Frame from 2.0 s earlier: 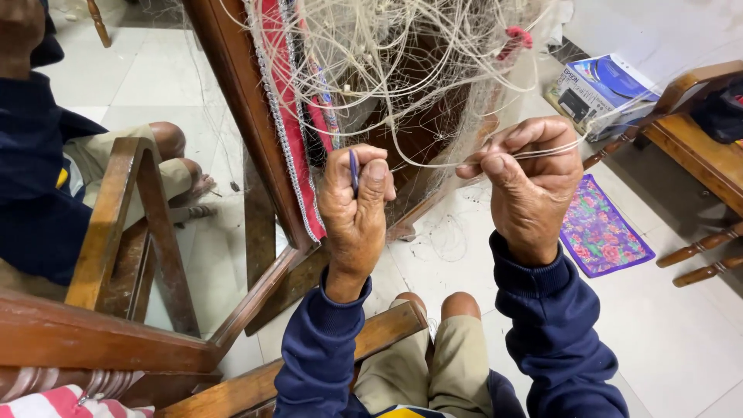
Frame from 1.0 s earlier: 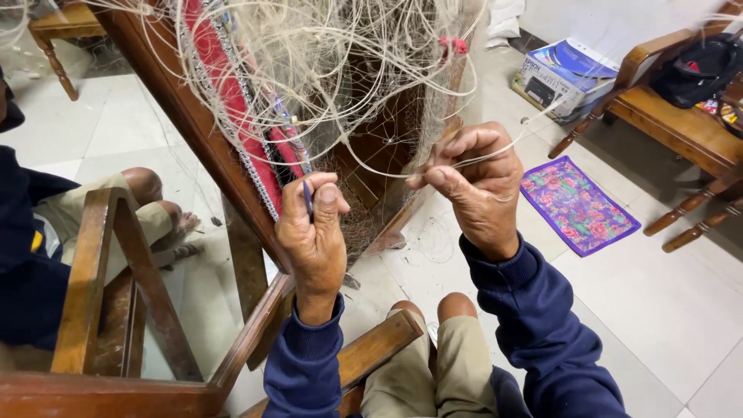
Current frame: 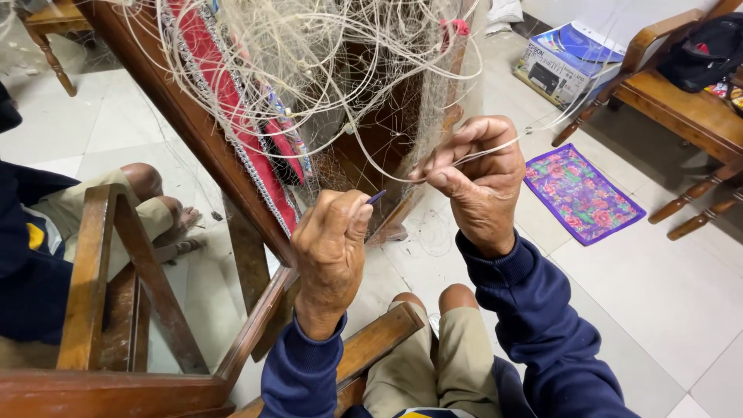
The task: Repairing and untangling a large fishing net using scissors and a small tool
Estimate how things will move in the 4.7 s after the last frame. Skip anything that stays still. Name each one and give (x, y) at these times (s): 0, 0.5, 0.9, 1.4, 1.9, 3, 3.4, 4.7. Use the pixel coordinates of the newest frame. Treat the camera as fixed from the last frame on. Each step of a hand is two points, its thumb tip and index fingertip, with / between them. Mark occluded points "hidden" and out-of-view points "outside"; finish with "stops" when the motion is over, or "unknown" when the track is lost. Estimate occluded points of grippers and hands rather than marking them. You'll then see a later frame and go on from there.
purple netting needle: (370, 201) (380, 197) (384, 196) (386, 195) (385, 194) (385, 198) (389, 198) (393, 186)
left hand: (364, 207)/(368, 198) (366, 207)/(377, 192) (369, 204)/(381, 188) (370, 201)/(383, 186) (369, 200)/(383, 186) (370, 203)/(383, 192) (376, 204)/(389, 191) (382, 198)/(378, 179)
right hand: (431, 173)/(462, 140) (428, 173)/(460, 138) (425, 173)/(457, 135) (445, 175)/(456, 142) (454, 172)/(451, 150) (437, 169)/(453, 150) (432, 172)/(449, 152) (427, 183)/(450, 156)

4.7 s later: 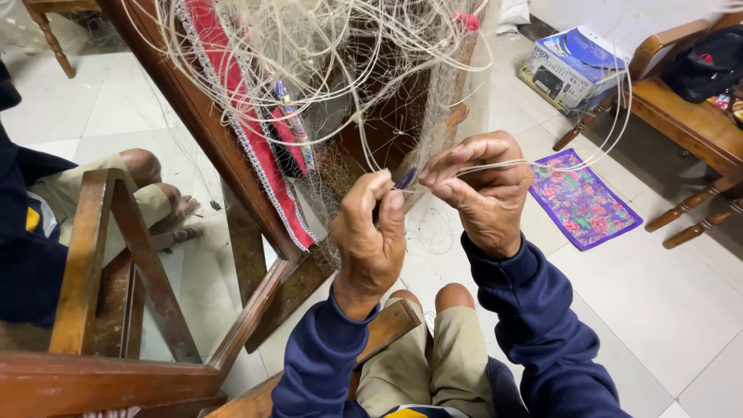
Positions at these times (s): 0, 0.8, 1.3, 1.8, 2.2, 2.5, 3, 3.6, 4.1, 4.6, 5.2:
purple netting needle: (401, 183) (391, 222) (327, 370) (386, 274) (444, 276) (430, 226) (430, 155) (424, 157) (438, 190) (431, 158) (434, 154)
white fishing net cord: (437, 181) (424, 186) (423, 185) (437, 177) (443, 173) (453, 177) (453, 180) (455, 181) (462, 176) (454, 181) (454, 182)
left hand: (389, 195)/(385, 176) (387, 225)/(388, 206) (326, 349)/(331, 333) (384, 282)/(393, 267) (439, 291)/(448, 271) (431, 240)/(440, 233) (412, 165)/(427, 155) (408, 160)/(424, 147) (419, 195)/(432, 177) (408, 172)/(415, 156) (416, 164)/(420, 157)
right hand: (434, 182)/(459, 156) (419, 187)/(439, 157) (421, 189)/(444, 154) (446, 174)/(467, 137) (453, 171)/(472, 132) (460, 174)/(472, 137) (456, 181)/(463, 154) (461, 177)/(462, 155) (470, 176)/(469, 152) (460, 177)/(458, 157) (460, 176)/(457, 152)

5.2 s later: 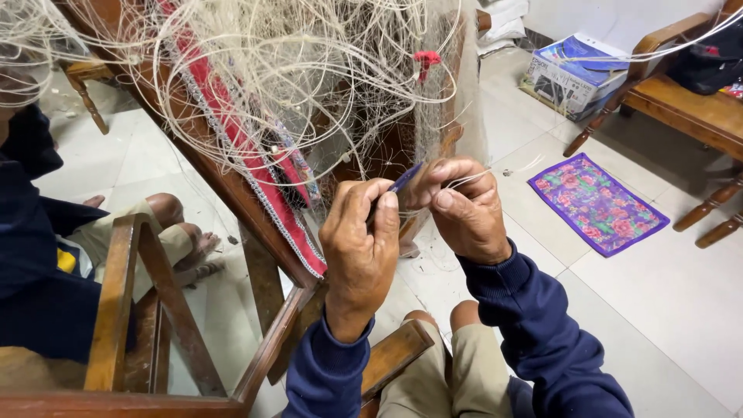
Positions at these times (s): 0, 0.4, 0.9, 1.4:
purple netting needle: (402, 181) (399, 171) (403, 178) (432, 176)
left hand: (385, 192)/(390, 185) (381, 183)/(388, 177) (390, 194)/(384, 171) (417, 190)/(411, 163)
right hand: (434, 199)/(429, 177) (429, 204)/(425, 182) (423, 207)/(417, 183) (422, 209)/(416, 188)

